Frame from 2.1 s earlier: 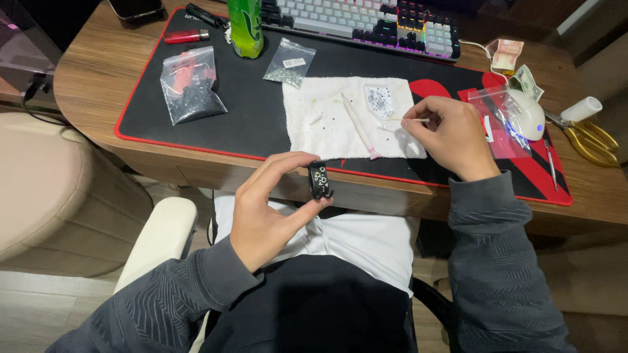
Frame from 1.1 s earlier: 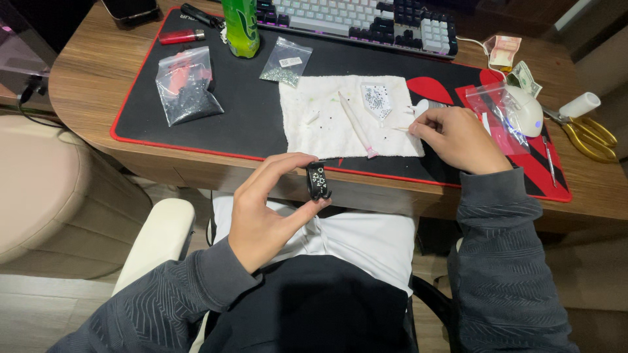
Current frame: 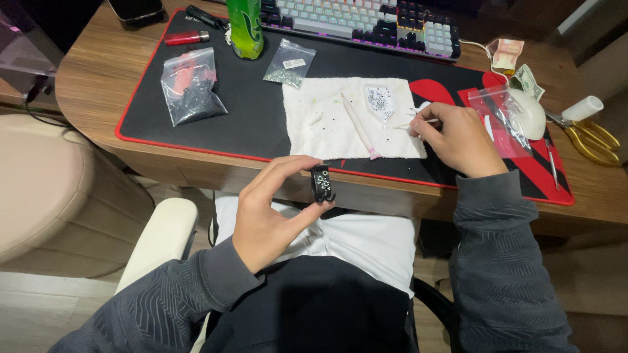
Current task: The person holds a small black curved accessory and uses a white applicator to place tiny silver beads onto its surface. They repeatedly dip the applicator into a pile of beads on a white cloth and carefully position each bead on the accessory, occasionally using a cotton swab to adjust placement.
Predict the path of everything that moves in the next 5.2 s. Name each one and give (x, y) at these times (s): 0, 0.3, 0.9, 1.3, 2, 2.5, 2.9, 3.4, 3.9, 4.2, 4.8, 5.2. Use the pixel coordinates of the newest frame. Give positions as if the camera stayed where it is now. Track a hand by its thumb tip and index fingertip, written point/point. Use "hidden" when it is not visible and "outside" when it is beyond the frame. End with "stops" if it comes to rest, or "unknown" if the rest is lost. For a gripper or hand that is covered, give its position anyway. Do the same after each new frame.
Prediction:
black curved hair clip with rhinestones: (322, 183) (322, 183) (332, 205) (335, 236) (332, 248) (326, 243) (325, 243) (325, 244) (327, 242) stops
cotton swab: (416, 124) (423, 117) (426, 148) (435, 199) (441, 214) (410, 205) (408, 208) (412, 211) (415, 211) (416, 216) (415, 219) (414, 229)
left hand: (330, 200)/(317, 165) (330, 200)/(317, 165) (349, 234)/(321, 176) (348, 271)/(325, 197) (343, 278)/(318, 206) (344, 275)/(306, 200) (343, 275)/(306, 202) (343, 277)/(307, 204) (340, 269)/(308, 201) (344, 267)/(308, 201) (341, 264)/(307, 200) (340, 261)/(307, 201)
right hand: (417, 122)/(415, 132) (423, 113)/(423, 127) (424, 142)/(410, 153) (442, 204)/(438, 195) (450, 214)/(433, 203) (418, 211)/(406, 197) (413, 211)/(406, 201) (416, 210)/(410, 206) (423, 216)/(411, 203) (416, 215)/(412, 212) (418, 220)/(409, 212) (414, 222)/(405, 218)

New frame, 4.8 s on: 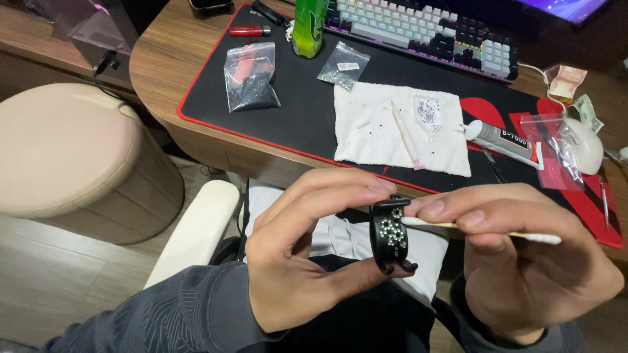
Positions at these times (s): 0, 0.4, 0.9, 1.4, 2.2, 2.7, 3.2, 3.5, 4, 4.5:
black curved hair clip with rhinestones: (391, 234) (389, 234) (389, 234) (388, 234) (390, 232) (389, 231) (392, 234) (394, 236) (378, 207) (378, 208)
cotton swab: (481, 229) (478, 239) (474, 243) (445, 237) (491, 227) (487, 226) (478, 232) (478, 237) (572, 103) (489, 121)
left hand: (402, 262)/(379, 195) (401, 259)/(378, 195) (399, 258)/(377, 195) (395, 258)/(375, 196) (401, 262)/(377, 193) (401, 258)/(377, 193) (402, 250)/(382, 196) (402, 252)/(384, 196) (393, 229)/(369, 172) (394, 233)/(370, 177)
right hand: (486, 231)/(473, 222) (481, 232)/(468, 228) (482, 238)/(465, 235) (464, 242)/(460, 244) (501, 230)/(491, 222) (493, 226)/(483, 218) (481, 226)/(469, 227) (482, 228)/(471, 233) (578, 89)/(566, 99) (489, 118)/(482, 118)

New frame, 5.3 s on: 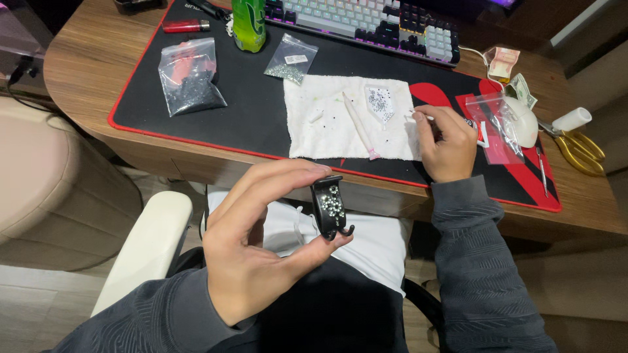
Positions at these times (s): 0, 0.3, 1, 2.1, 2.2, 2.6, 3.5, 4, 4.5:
left hand: (350, 229)/(320, 178) (351, 229)/(323, 177) (349, 227)/(319, 175) (349, 230)/(323, 179) (351, 232)/(326, 179) (353, 233)/(327, 182) (353, 234)/(328, 183) (357, 236)/(330, 184) (355, 235)/(333, 184)
right hand: (420, 113)/(417, 112) (424, 113)/(419, 115) (427, 103)/(419, 105) (418, 114)/(415, 111) (417, 113)/(417, 109) (424, 109)/(420, 108) (419, 114)/(416, 114) stops

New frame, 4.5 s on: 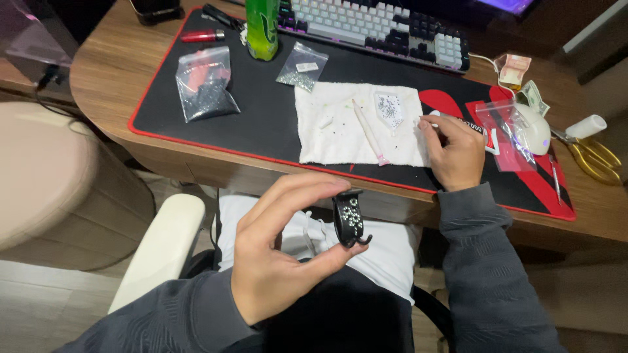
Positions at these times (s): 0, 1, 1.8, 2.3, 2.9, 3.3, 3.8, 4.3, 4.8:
black curved hair clip with rhinestones: (349, 218) (340, 195) (343, 210) (342, 235) (344, 192) (343, 192) (345, 193) (331, 170) (292, 108)
cotton swab: (432, 125) (435, 114) (452, 115) (434, 148) (459, 93) (437, 117) (435, 120) (421, 128) (416, 150)
left hand: (364, 239)/(343, 189) (347, 212)/(335, 173) (350, 226)/(344, 187) (341, 254)/(341, 212) (352, 210)/(344, 169) (350, 210)/(343, 170) (352, 212)/(346, 171) (336, 185)/(332, 150) (298, 128)/(288, 89)
right hand: (424, 122)/(422, 120) (432, 117)/(430, 108) (447, 159)/(448, 107) (434, 186)/(430, 141) (453, 120)/(452, 85) (436, 118)/(426, 122) (434, 116)/(425, 125) (413, 129)/(406, 126) (443, 135)/(432, 120)

